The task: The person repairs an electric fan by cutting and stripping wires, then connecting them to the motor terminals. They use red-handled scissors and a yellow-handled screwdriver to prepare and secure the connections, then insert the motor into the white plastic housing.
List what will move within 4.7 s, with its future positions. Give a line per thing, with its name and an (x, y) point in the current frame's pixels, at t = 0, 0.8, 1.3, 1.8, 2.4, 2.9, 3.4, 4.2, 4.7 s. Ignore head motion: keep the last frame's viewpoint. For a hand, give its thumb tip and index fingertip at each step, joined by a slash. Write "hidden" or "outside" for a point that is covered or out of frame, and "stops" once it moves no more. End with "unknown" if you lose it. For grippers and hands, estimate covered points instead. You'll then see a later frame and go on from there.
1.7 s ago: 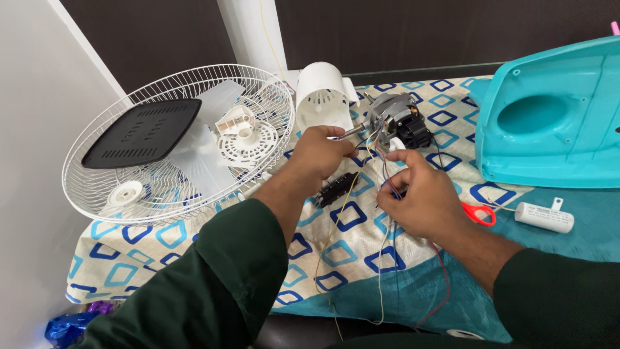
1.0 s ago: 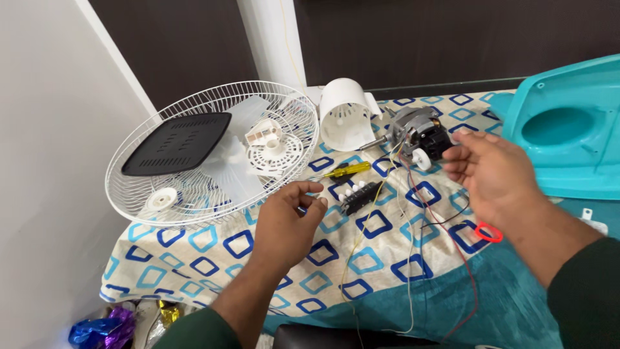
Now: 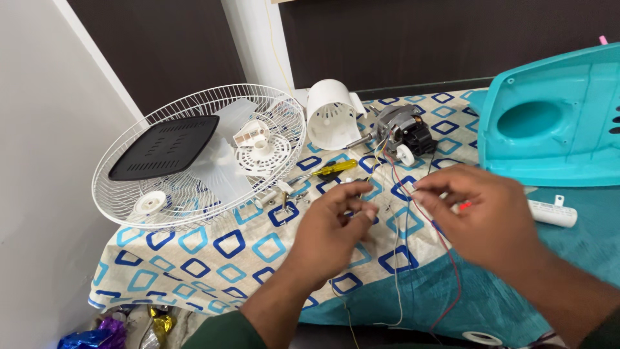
bunch of coloured motor wires: (405, 228) (405, 228) (405, 228) (405, 228) (397, 212) (398, 209) stops
black wire: (430, 167) (471, 149) (515, 196) (410, 236) (400, 225) (401, 222) stops
left hand: (372, 215)/(375, 190) (377, 196)/(375, 192) (393, 213)/(393, 217) (350, 160)/(343, 145) (373, 133)/(374, 133) (374, 130)/(378, 125) (376, 129)/(383, 126) (381, 130)/(386, 138) (382, 132)/(386, 139)
right hand: (418, 198)/(418, 187) outside/(612, 100) outside/(604, 101) (394, 154)/(391, 159) (379, 136)/(379, 140) (382, 131)/(379, 131) (385, 130)/(381, 131) (387, 123)/(377, 113) (386, 127)/(386, 125)

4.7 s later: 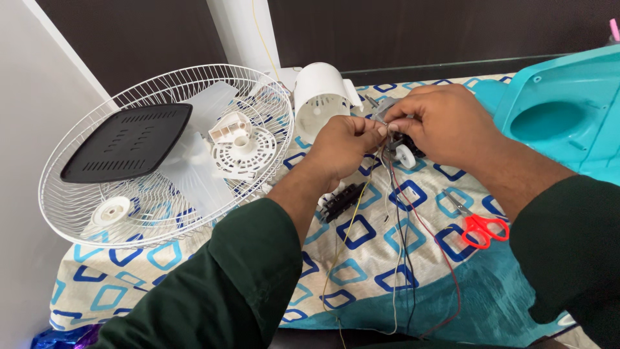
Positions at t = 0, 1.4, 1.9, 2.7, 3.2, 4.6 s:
right hand: (391, 126)/(390, 122) (395, 132)/(397, 138) (396, 127)/(400, 130) (402, 129)/(404, 137) (405, 128)/(400, 136) (398, 129)/(401, 130)

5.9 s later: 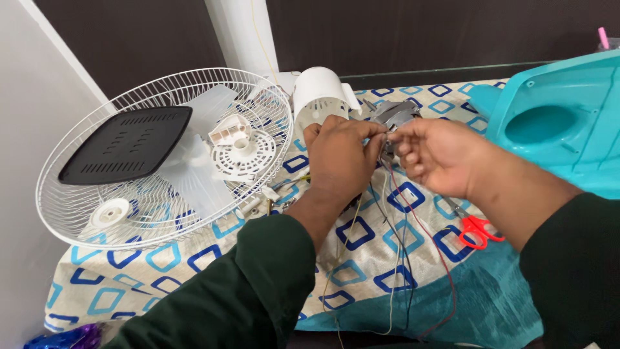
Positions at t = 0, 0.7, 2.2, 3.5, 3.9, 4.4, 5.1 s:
left hand: (381, 140)/(382, 136) (382, 138)/(387, 133) (367, 129)/(366, 130) (360, 137)/(356, 138) (360, 131)/(355, 136) (362, 132)/(360, 132) (371, 131)/(371, 135)
right hand: (400, 131)/(397, 139) (396, 132)/(396, 137) (378, 135)/(370, 116) (366, 128)/(365, 132) (367, 132)/(365, 126) (369, 132)/(368, 123) (378, 133)/(370, 122)

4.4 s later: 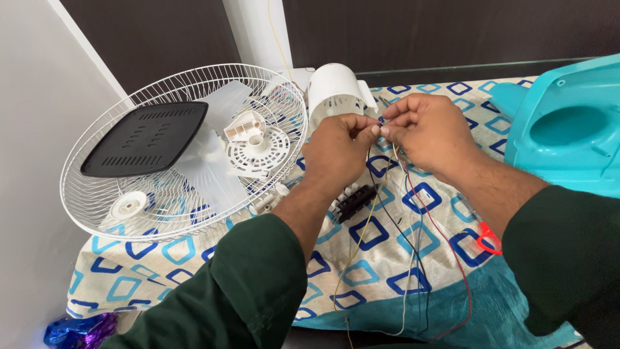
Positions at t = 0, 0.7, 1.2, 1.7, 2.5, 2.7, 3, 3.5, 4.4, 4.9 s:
left hand: (378, 130)/(375, 130) (387, 129)/(386, 134) (393, 138)/(394, 136) (397, 138)/(397, 140) (396, 136)/(396, 140) (398, 138)/(397, 143) (401, 140)/(398, 142) (396, 136)/(395, 137) (403, 136)/(401, 134) (408, 136)/(409, 137)
right hand: (385, 131)/(384, 121) (394, 132)/(386, 120) (406, 133)/(406, 140) (404, 143)/(404, 132) (408, 139)/(409, 127) (408, 140)/(410, 130) (412, 142)/(418, 139) (420, 126)/(413, 135) (413, 135)/(419, 140) (419, 134)/(419, 130)

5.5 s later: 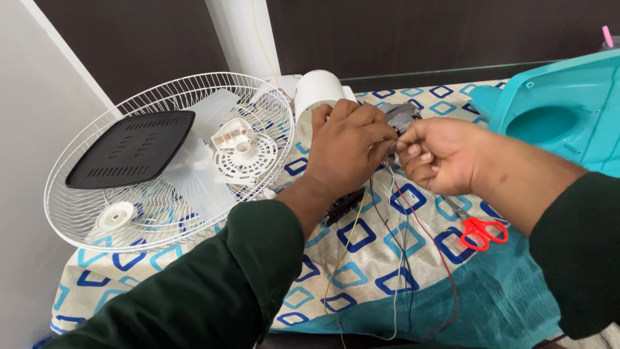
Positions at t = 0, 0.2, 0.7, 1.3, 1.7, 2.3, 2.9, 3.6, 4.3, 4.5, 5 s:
bunch of coloured motor wires: (403, 223) (401, 223) (401, 222) (401, 222) (402, 221) (404, 225) (401, 294) (405, 286) (391, 266) (389, 269) (399, 274)
black wire: (394, 240) (394, 240) (393, 240) (393, 239) (393, 239) (395, 243) (383, 234) (395, 286) (386, 272) (392, 275) (418, 294)
left hand: (389, 145)/(390, 141) (381, 143)/(382, 140) (383, 147)/(384, 140) (379, 143)/(381, 142) (379, 138)/(382, 132) (346, 159)/(341, 132) (348, 264)/(341, 231) (365, 280)/(364, 257) (378, 231)/(372, 234) (382, 231)/(383, 231) (392, 268)/(381, 265)
right hand: (401, 137)/(404, 144) (400, 134)/(400, 143) (401, 143)/(400, 148) (389, 142)/(392, 134) (390, 133)/(390, 138) (418, 158)/(417, 166) (394, 256)/(399, 252) (413, 303)/(419, 293) (386, 225)/(385, 221) (391, 213)/(390, 224) (394, 218)/(383, 223)

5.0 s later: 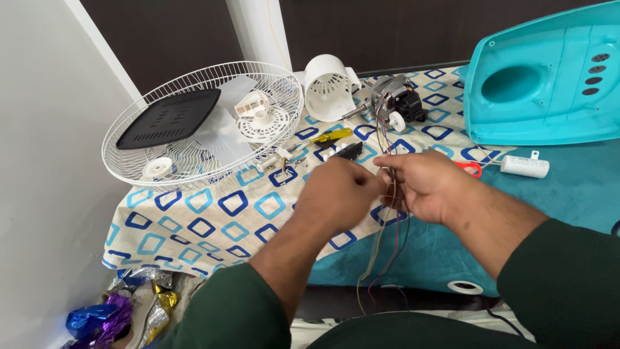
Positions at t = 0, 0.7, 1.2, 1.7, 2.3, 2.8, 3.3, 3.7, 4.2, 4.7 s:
bunch of coloured motor wires: (387, 204) (371, 202) (367, 202) (378, 189) (415, 170) (407, 125) (393, 146) (359, 203) (355, 198) (355, 198)
black wire: (403, 218) (373, 204) (361, 214) (376, 196) (414, 165) (408, 124) (394, 147) (358, 207) (341, 199) (341, 199)
left hand: (379, 185)/(371, 191) (368, 136)/(385, 143) (374, 154)/(391, 162) (391, 158)/(408, 184) (374, 120)/(411, 89) (356, 126)/(355, 130) (338, 145)/(342, 153) (348, 194)/(357, 180) (327, 97)/(309, 75) (320, 90)/(307, 89)
right hand: (383, 159)/(374, 166) (369, 174)/(366, 198) (396, 124)/(379, 155) (397, 104)/(370, 126) (386, 98)/(371, 134) (443, 113)/(439, 147) (443, 147)/(450, 175) (421, 114)/(425, 119) (380, 92)/(419, 72) (370, 114)/(398, 103)

